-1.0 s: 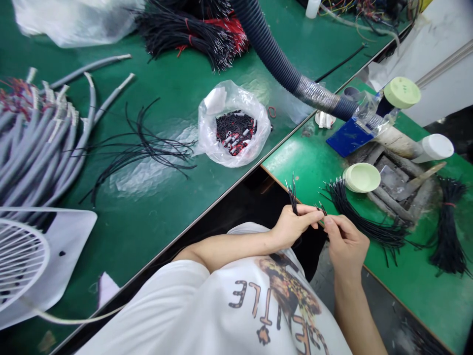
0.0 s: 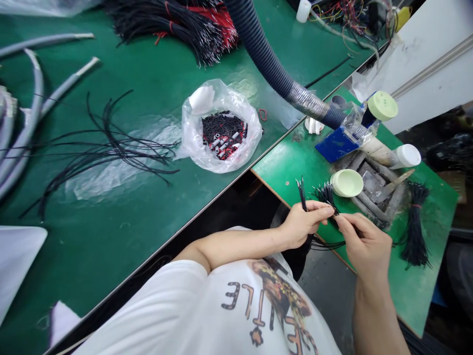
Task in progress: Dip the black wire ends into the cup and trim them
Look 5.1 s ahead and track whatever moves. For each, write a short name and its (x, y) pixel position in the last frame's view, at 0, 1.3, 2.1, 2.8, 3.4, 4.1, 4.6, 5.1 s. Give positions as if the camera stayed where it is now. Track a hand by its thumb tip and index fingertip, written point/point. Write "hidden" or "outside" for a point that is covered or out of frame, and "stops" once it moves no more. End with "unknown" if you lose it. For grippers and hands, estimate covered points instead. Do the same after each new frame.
small bunch of black wires: (303, 199) (293, 188) (295, 189) (295, 191) (295, 191) (294, 207) (299, 221) (292, 217)
few black wires: (335, 215) (350, 184) (374, 188) (380, 189) (378, 189) (346, 197) hidden hidden
left hand: (335, 209)/(333, 211) (322, 200)/(321, 201) (323, 201)/(321, 203) (323, 202)/(320, 204) (323, 202)/(320, 205) (320, 226)/(318, 228) (317, 250)/(300, 256) (301, 218)/(302, 243)
right hand: (338, 220)/(335, 223) (353, 184)/(352, 188) (377, 188)/(379, 194) (383, 187)/(384, 191) (381, 187)/(383, 191) (351, 203)/(348, 203) (298, 223)/(303, 236) (304, 221)/(304, 231)

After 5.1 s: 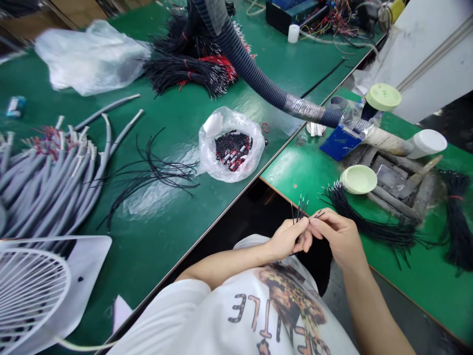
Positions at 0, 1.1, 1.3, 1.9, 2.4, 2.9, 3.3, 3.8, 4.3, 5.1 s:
small bunch of black wires: (300, 217) (271, 206) (289, 212) (300, 220) (297, 220) (286, 205) (296, 208) (305, 209) (291, 204) (290, 204)
few black wires: hidden hidden hidden hidden (316, 213) (330, 213) (325, 219) (372, 213) (363, 179) (407, 178)
left hand: (308, 217)/(314, 243) (280, 206)/(290, 221) (297, 214)/(304, 230) (311, 225)/(307, 252) (308, 223)/(314, 240) (301, 207)/(313, 215) (324, 216)/(326, 218) (333, 216)/(335, 217) (316, 210)/(318, 213) (313, 210)/(315, 213)
right hand: (312, 220)/(313, 230) (298, 199)/(296, 200) (304, 213)/(301, 216) (308, 217)/(309, 222) (317, 210)/(317, 214) (328, 221)/(324, 228) (328, 225)/(324, 229) (373, 209)/(369, 211) (368, 179)/(368, 184) (411, 177)/(413, 183)

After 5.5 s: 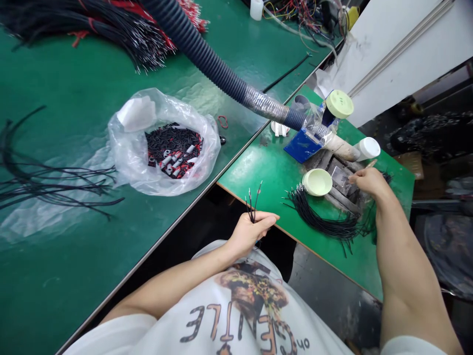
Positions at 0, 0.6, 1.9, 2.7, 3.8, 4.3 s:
small bunch of black wires: (252, 211) (258, 216) (266, 237) (249, 224) (245, 220) (245, 220)
few black wires: (350, 178) (366, 187) hidden hidden hidden hidden
few black wires: hidden hidden hidden (304, 220) (280, 230) (276, 227)
left hand: (275, 218)/(278, 219) (282, 224)/(284, 225) (282, 249)/(286, 268) (257, 214)/(277, 227) (275, 225)/(276, 224) (276, 227)/(275, 225)
right hand: (351, 177)/(352, 182) (365, 190)/(367, 191) (268, 237)/(269, 244) (298, 230)/(296, 236) (278, 235)/(279, 244) (277, 234)/(273, 242)

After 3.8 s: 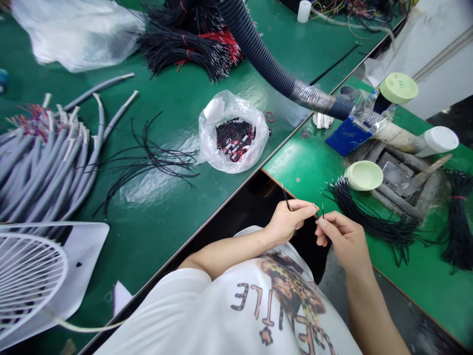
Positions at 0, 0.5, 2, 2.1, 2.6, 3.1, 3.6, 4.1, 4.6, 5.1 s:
small bunch of black wires: (287, 201) (287, 202) (287, 201) (287, 201) (301, 201) (303, 197) stops
few black wires: (321, 215) (317, 212) (318, 207) (318, 207) (334, 213) (374, 180) (363, 178) (380, 173) (407, 182) (412, 178)
left hand: (316, 208)/(317, 210) (317, 210)/(315, 211) (317, 208)/(317, 209) (317, 207)/(317, 209) (334, 210)/(329, 213) (332, 205)/(328, 208) stops
right hand: (319, 220)/(318, 230) (317, 218)/(313, 227) (319, 216)/(316, 224) (319, 216)/(317, 224) (339, 216)/(336, 223) (376, 182)/(384, 191) (369, 179)/(370, 185) (385, 175)/(390, 182) (406, 176)/(410, 185) (420, 178)/(424, 184)

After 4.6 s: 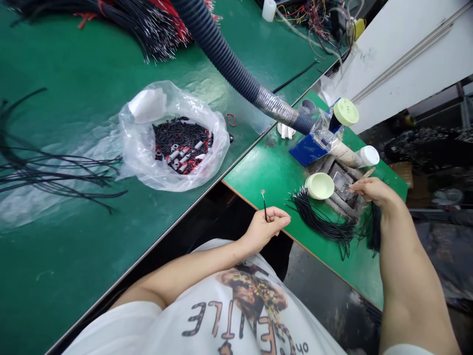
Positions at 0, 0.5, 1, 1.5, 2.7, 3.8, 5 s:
small bunch of black wires: (265, 210) (266, 211) (268, 217) (273, 227) (279, 232) (326, 186) (349, 186)
few black wires: (350, 189) (353, 186) (323, 197) hidden hidden hidden hidden
left hand: (292, 219)/(288, 220) (292, 219)/(288, 221) (295, 228)/(290, 229) (295, 252)/(281, 252) (281, 226)/(279, 224) (295, 225)/(295, 222) (295, 225)/(295, 223)
right hand: (349, 185)/(351, 191) (358, 187)/(360, 191) (327, 203)/(325, 202) (273, 233)/(270, 234) (283, 231)/(278, 236) (326, 184)/(327, 188) (349, 184)/(352, 188)

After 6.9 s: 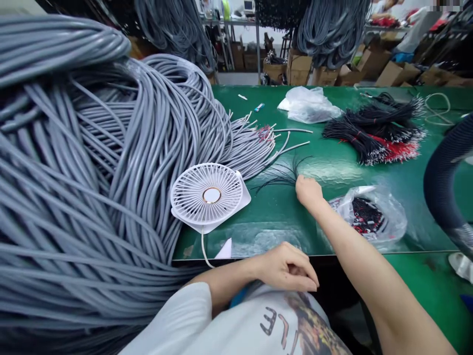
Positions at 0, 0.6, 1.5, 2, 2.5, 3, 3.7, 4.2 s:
loose long black wires: (287, 177) (303, 194) (375, 212) (362, 221) outside outside (371, 325) (368, 326)
left hand: (316, 291)/(317, 288) (301, 201)/(318, 177) (403, 235)/(387, 239) (421, 255)/(397, 264) outside outside outside outside
right hand: (302, 187)/(302, 182) (307, 200)/(304, 200) (393, 231)/(388, 228) outside outside outside outside outside

